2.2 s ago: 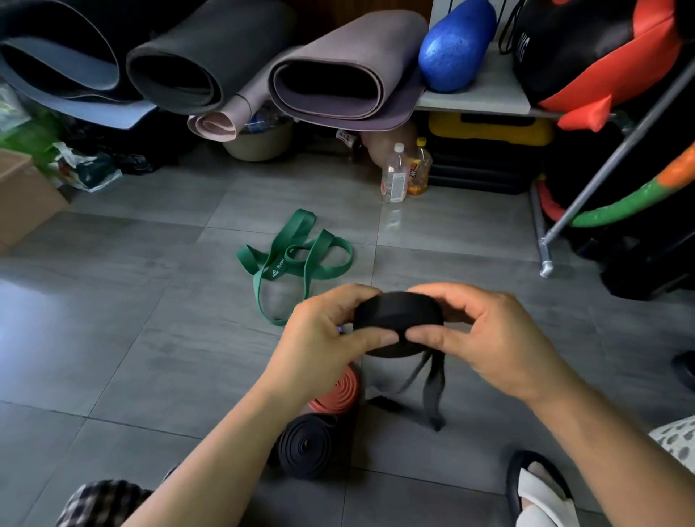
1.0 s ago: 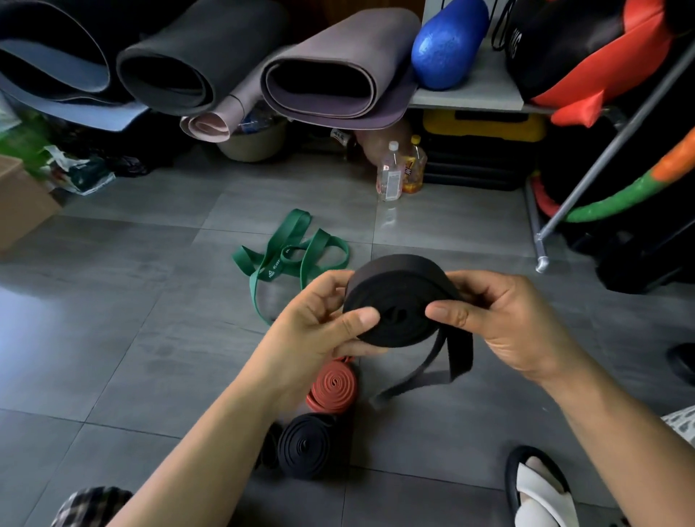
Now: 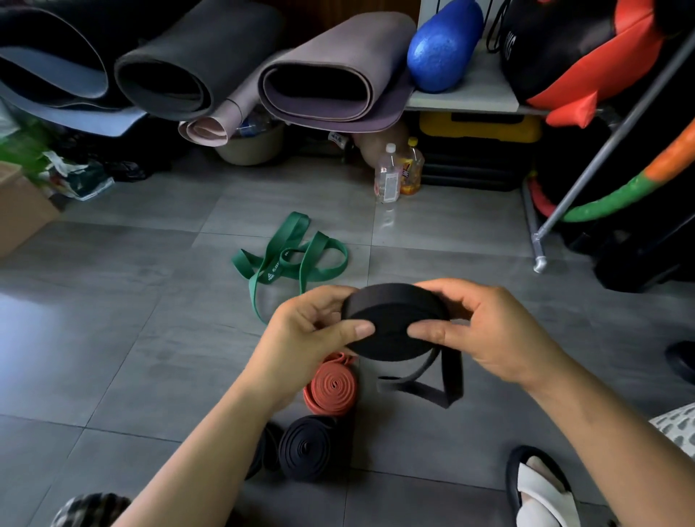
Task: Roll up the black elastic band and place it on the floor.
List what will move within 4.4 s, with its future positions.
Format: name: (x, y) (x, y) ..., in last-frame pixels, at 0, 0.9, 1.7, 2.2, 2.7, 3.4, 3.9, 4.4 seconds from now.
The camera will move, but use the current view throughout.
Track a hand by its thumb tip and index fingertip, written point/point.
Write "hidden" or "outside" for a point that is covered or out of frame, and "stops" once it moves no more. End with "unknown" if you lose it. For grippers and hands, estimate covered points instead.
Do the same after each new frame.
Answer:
black elastic band: (394, 322) (280, 257) (296, 315) (348, 342) (360, 308) (354, 290) (342, 304) (348, 337)
left hand: (380, 333)/(373, 302) (251, 258)/(262, 229) (293, 314)/(289, 285) (346, 343)/(356, 316) (341, 311)/(349, 282) (330, 305)/(339, 289) (322, 311)/(328, 294) (322, 341)/(319, 301)
right hand: (404, 333)/(394, 292) (439, 386)/(438, 366) (472, 399)/(474, 336) (362, 336)/(345, 306) (395, 305)/(378, 282) (382, 303)/(369, 292) (376, 288)/(360, 283) (355, 315)/(349, 298)

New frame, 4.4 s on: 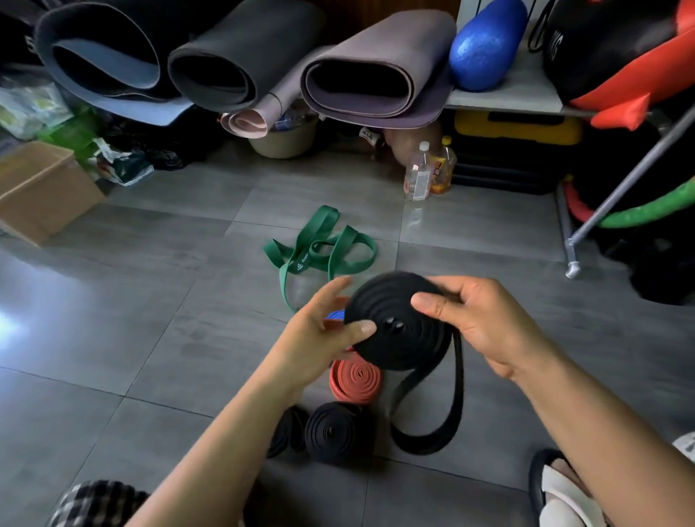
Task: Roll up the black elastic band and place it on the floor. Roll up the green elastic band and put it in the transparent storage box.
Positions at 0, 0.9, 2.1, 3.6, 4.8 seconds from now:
black elastic band: (397, 321) (294, 401) (259, 414) stops
green elastic band: (317, 250) (317, 250) (317, 250) (317, 250) (575, 246)
left hand: (371, 324)/(367, 287) (288, 377)/(286, 345) (257, 410)/(243, 408) (261, 415)/(236, 398) (341, 336)/(327, 309)
right hand: (406, 300)/(401, 283) (321, 357)/(310, 365) (279, 431)/(292, 417) (298, 363)/(301, 350) (691, 104)/outside

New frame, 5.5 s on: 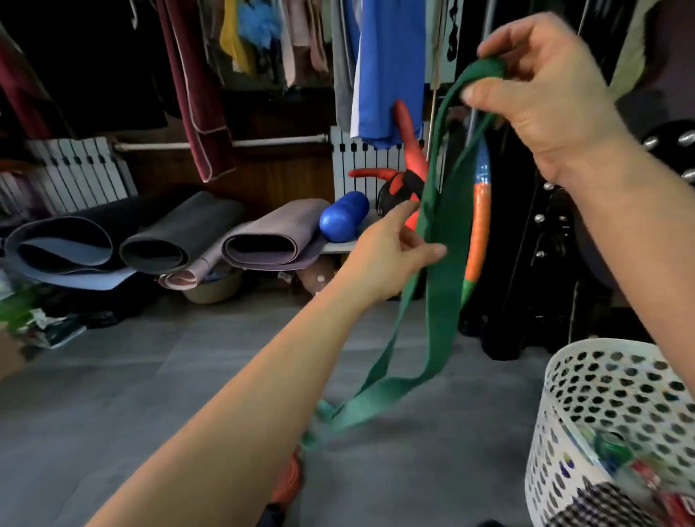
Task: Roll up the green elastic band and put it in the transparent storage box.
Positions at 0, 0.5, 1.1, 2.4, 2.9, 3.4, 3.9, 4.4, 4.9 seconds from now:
green elastic band: (443, 255) (375, 396) (316, 387) (292, 384) (300, 394) (299, 383) (301, 391) (304, 387) (300, 366)
left hand: (442, 247)/(418, 200) (375, 342)/(360, 352) (291, 362)/(288, 368) (285, 397)/(287, 369) (290, 387)/(295, 385) (285, 374)/(297, 379) (294, 385)/(299, 386) (290, 378)/(299, 380) (296, 381)/(287, 355)
right hand: (457, 92)/(483, 45) (355, 367)/(358, 317) (285, 391)/(304, 356) (283, 392)/(283, 366) (284, 402)/(282, 371) (272, 397)/(279, 366) (278, 413)/(282, 369) (286, 404)/(287, 375) (285, 385)/(292, 355)

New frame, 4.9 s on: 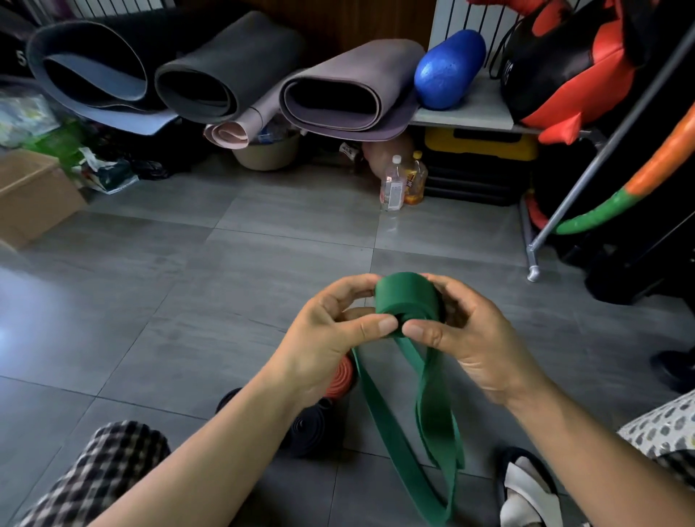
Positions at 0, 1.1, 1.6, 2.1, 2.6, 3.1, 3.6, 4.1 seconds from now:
green elastic band: (408, 304) (398, 300) (406, 311) (395, 327) (391, 292) (397, 327) (407, 298) (396, 288)
left hand: (409, 336)/(391, 285) (385, 321)/(384, 283) (392, 346)/(389, 293) (387, 347)/(388, 280) (384, 324)/(371, 273) (385, 344)/(386, 293) (403, 320)/(389, 279) (395, 314)/(375, 270)
right hand: (391, 340)/(400, 285) (401, 330)/(396, 275) (397, 349)/(396, 282) (383, 352)/(394, 324) (397, 333)/(390, 276) (383, 355)/(387, 311) (398, 322)/(399, 287) (396, 332)/(398, 273)

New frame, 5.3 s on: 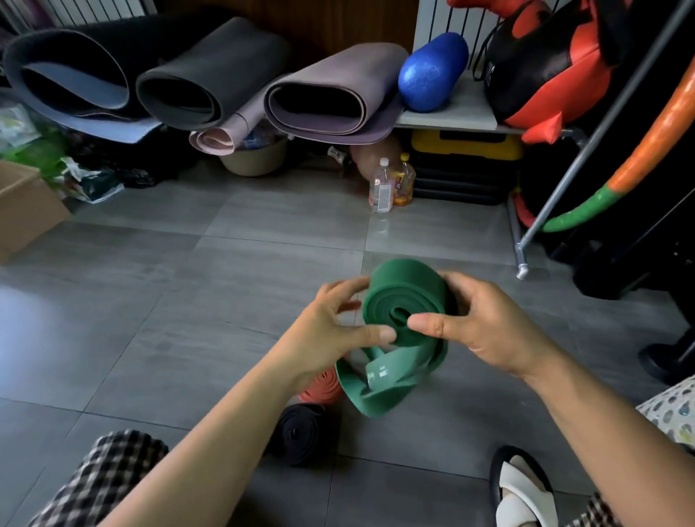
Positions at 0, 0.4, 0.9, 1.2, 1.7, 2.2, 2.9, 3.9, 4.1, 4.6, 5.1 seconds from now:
green elastic band: (406, 303) (401, 286) (404, 340) (400, 309) (384, 295) (393, 291) (314, 282) (206, 273) (200, 271) (219, 273) (367, 322)
left hand: (398, 332)/(387, 275) (394, 317)/(380, 265) (395, 363)/(395, 289) (396, 337)/(383, 283) (383, 317)/(367, 270) (379, 304)/(372, 265) (307, 246)/(312, 225) (175, 224)/(184, 223) (170, 223)/(181, 224) (207, 227)/(198, 217) (396, 321)/(391, 271)
right hand: (403, 324)/(405, 289) (406, 326)/(408, 265) (398, 369)/(404, 328) (405, 344)/(401, 289) (395, 317)/(390, 285) (388, 331)/(400, 276) (392, 417)/(380, 375) (482, 363)/(485, 358) (480, 335)/(480, 333) (486, 336)/(494, 374) (369, 353)/(372, 281)

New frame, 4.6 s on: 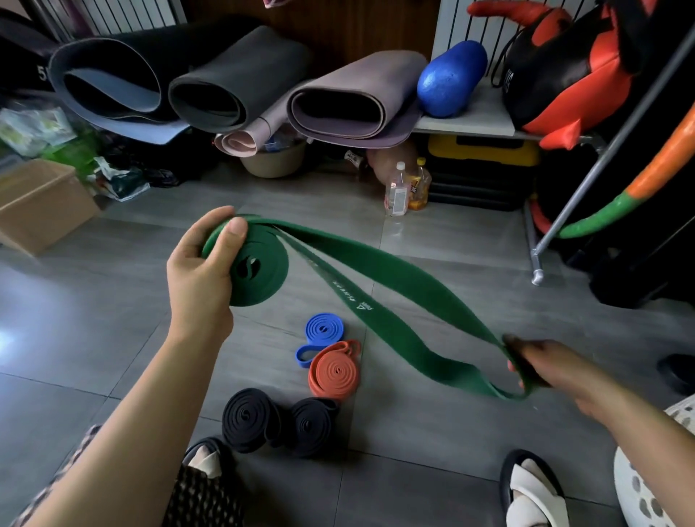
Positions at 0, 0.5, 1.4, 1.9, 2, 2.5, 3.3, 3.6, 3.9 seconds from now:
green elastic band: (250, 262) (389, 308) (389, 281) (384, 285) (392, 301) (381, 282) (374, 316) (323, 280) (298, 270)
left hand: (243, 217)/(236, 209) (417, 307)/(412, 261) (392, 246)/(379, 229) (377, 245)/(368, 251) (394, 268)/(383, 258) (384, 241)/(371, 242) (408, 300)/(393, 269) (323, 236)/(317, 221) (285, 220)/(291, 220)
right hand: (500, 333)/(507, 370) (390, 336)/(394, 272) (410, 284)/(398, 273) (397, 293)/(393, 273) (398, 310)/(394, 284) (383, 307)/(392, 278) (391, 344)/(385, 290) (406, 376)/(399, 354) (416, 383)/(412, 369)

